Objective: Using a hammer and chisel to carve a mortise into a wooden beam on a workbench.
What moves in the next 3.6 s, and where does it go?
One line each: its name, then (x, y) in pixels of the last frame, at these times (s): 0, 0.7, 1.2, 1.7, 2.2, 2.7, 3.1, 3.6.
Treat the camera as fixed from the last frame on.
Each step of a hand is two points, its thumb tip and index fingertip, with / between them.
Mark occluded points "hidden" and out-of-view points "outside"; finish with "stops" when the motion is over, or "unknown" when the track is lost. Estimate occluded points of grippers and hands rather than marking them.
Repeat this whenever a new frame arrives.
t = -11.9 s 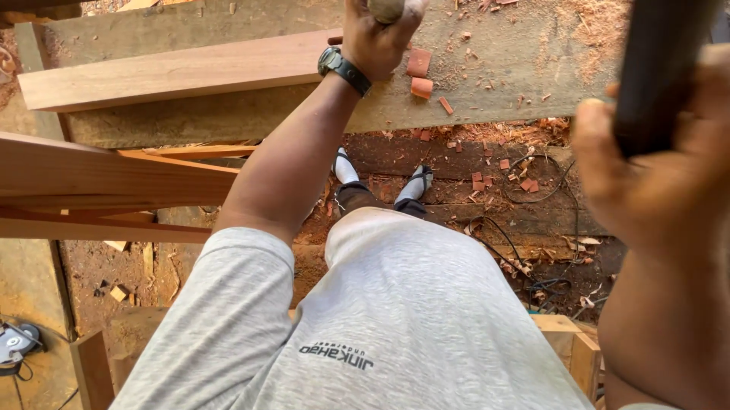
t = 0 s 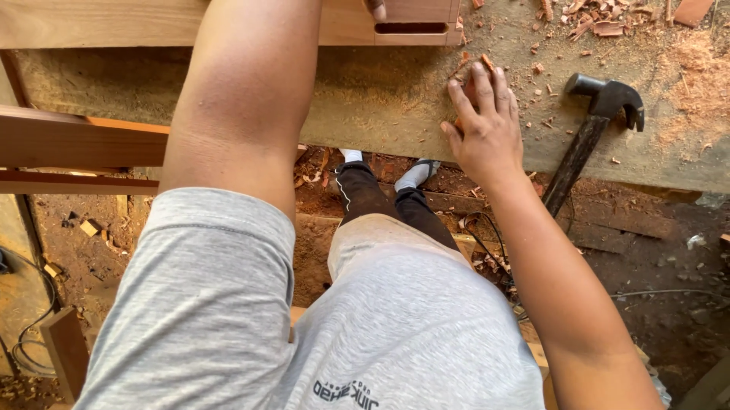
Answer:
claw hammer with dark handle: (585, 139) (585, 139) (577, 147) (577, 138) (570, 138) (569, 162) (566, 166) (565, 168)
chisel with wooden handle: hidden hidden (295, 85) (390, 86) (507, 132) (534, 105) (530, 87) (534, 89)
wooden beam with mortise slots: hidden hidden (198, 118) (146, 142) stops
right hand: (444, 125)/(455, 85) (545, 227)/(572, 216) (530, 222)/(552, 207) (526, 214)/(547, 200) (522, 205)/(539, 199) (516, 236)/(525, 237) (510, 238)/(518, 239) (508, 240)/(518, 240)

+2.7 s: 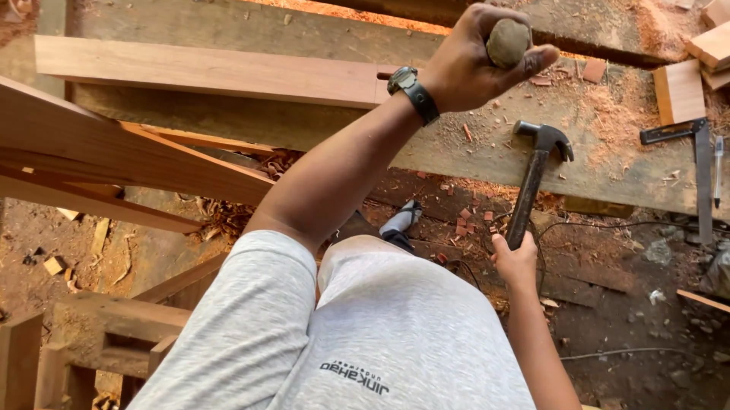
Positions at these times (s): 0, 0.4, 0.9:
left hand: (558, 58)/(519, 64) (550, 45)/(513, 53) (551, 49)/(507, 60)

